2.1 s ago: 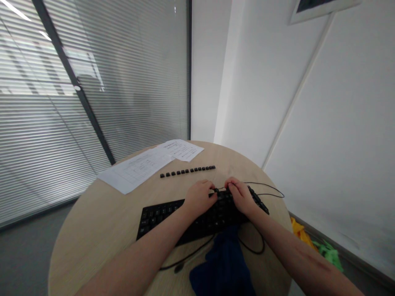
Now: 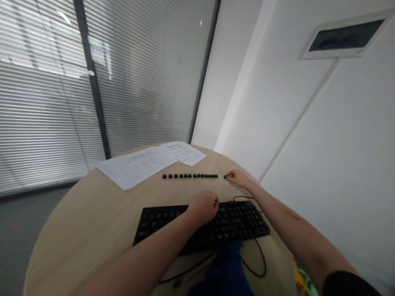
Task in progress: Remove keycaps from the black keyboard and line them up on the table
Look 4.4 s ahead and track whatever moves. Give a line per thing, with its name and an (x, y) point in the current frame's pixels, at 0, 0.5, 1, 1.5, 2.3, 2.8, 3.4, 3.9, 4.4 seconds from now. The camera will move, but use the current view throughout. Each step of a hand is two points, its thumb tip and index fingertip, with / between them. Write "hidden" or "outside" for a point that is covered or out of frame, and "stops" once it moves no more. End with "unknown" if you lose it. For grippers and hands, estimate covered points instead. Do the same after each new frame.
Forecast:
wire keycap puller: (238, 193) (243, 184) (247, 176) (239, 190) (239, 196) (237, 196) (239, 195) (232, 201) (241, 198)
black keycap: hidden hidden hidden hidden hidden hidden (229, 198) (220, 201) (218, 199)
right hand: (227, 179)/(227, 178) (222, 177)/(222, 176) (252, 163)/(239, 169) (243, 189)/(240, 189) (242, 187)/(239, 195) (238, 191)/(236, 196) (245, 187)/(241, 194) (235, 199)/(233, 206) (245, 193)/(240, 200)

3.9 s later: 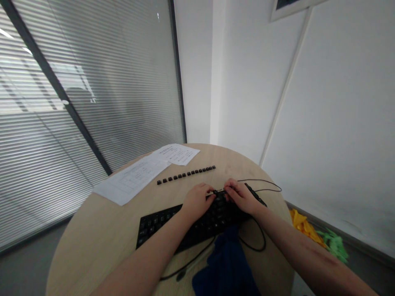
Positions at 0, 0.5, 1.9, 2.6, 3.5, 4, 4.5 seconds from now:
wire keycap puller: (223, 191) (232, 185) hidden hidden (234, 174) (237, 178) (238, 182)
black keycap: (215, 192) (214, 191) (223, 167) (219, 166) stops
right hand: (225, 188)/(226, 194) (234, 179)/(231, 188) (224, 169)/(225, 169) (221, 168)/(220, 166) (236, 173)/(235, 172) (234, 178)/(231, 176) (237, 174)/(237, 180)

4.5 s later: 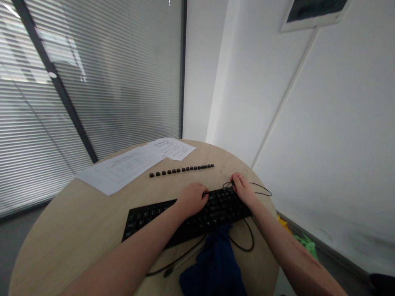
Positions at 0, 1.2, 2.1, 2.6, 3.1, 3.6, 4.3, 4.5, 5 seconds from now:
wire keycap puller: (232, 183) (227, 182) (228, 183) (217, 194) (228, 184) (219, 189) (223, 195) (223, 194) hidden
black keycap: hidden hidden (221, 186) (208, 191) (207, 190) (209, 190) (212, 193) (212, 192) (226, 169)
right hand: (232, 175)/(231, 181) (226, 180)/(225, 183) (229, 177)/(229, 183) (221, 194)/(216, 195) (231, 183)/(224, 186) (218, 191)/(213, 188) (215, 196)/(212, 193) (218, 194)/(215, 191) (228, 171)/(228, 169)

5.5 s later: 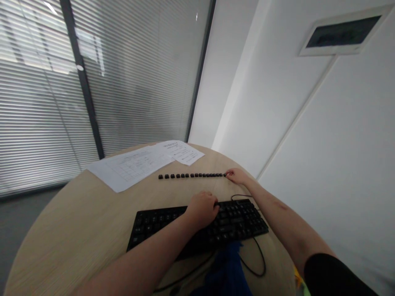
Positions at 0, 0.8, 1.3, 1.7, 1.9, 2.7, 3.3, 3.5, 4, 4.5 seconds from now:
wire keycap puller: hidden hidden (271, 175) (247, 180) (237, 183) (170, 207) (163, 208) (164, 209) (161, 215) (159, 219)
left hand: (218, 206)/(216, 206) (217, 206)/(216, 206) (216, 209)/(211, 203) (172, 187)/(167, 191) (154, 191)/(146, 197) (154, 221)/(150, 219) (157, 220)/(155, 221) (160, 220)/(153, 221) (155, 223)/(152, 223) (154, 222)/(151, 223)
right hand: (228, 177)/(226, 175) (240, 181)/(237, 181) (285, 163)/(266, 161) (258, 167)/(245, 173) (245, 171)/(234, 178) (167, 202)/(169, 205) (158, 209)/(159, 211) (157, 213)/(159, 214) (155, 221)/(156, 221) (152, 227)/(154, 225)

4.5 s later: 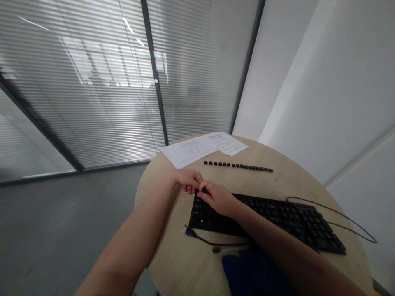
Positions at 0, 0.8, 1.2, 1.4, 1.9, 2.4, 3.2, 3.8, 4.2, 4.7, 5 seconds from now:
wire keycap puller: (204, 190) (211, 182) (215, 178) (216, 177) (217, 176) (216, 177) (215, 176) (215, 176) (216, 177) (210, 184) (207, 187)
black keycap: hidden (203, 185) (207, 180) (208, 177) (209, 176) (207, 177) (197, 165) stops
left hand: (200, 192)/(198, 192) (201, 191)/(199, 191) (204, 177)/(204, 175) (206, 180)/(207, 176) (207, 180)/(207, 179) (203, 178)/(204, 177) (194, 165)/(195, 164) (195, 166)/(196, 164) (196, 164)/(197, 159) (202, 190)/(202, 187) (202, 192)/(201, 190)
right hand: (199, 194)/(201, 194) (210, 180)/(209, 183) (213, 178)/(212, 180) (213, 178)/(212, 179) (214, 176)/(213, 178) (217, 174)/(215, 177) (214, 175)/(213, 177) (214, 175)/(213, 177) (215, 174)/(213, 177) (210, 181)/(209, 185) (206, 185)/(206, 188)

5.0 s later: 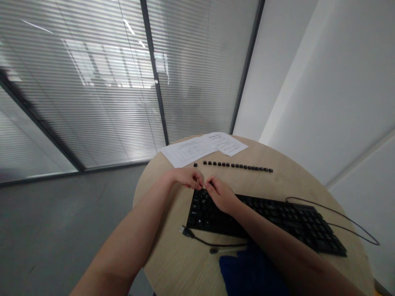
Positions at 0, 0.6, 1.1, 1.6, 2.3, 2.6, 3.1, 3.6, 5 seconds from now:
wire keycap puller: (206, 187) (206, 188) (208, 186) (212, 180) stops
black keycap: hidden hidden hidden (205, 184) (201, 179) (198, 163) stops
left hand: (201, 192)/(199, 190) (199, 192)/(199, 190) (201, 191)/(199, 189) (202, 182)/(203, 180) (201, 180)/(201, 178) (198, 165)/(199, 162) stops
right hand: (205, 185)/(205, 188) (200, 191)/(202, 191) (203, 188)/(203, 189) (213, 175)/(212, 179) stops

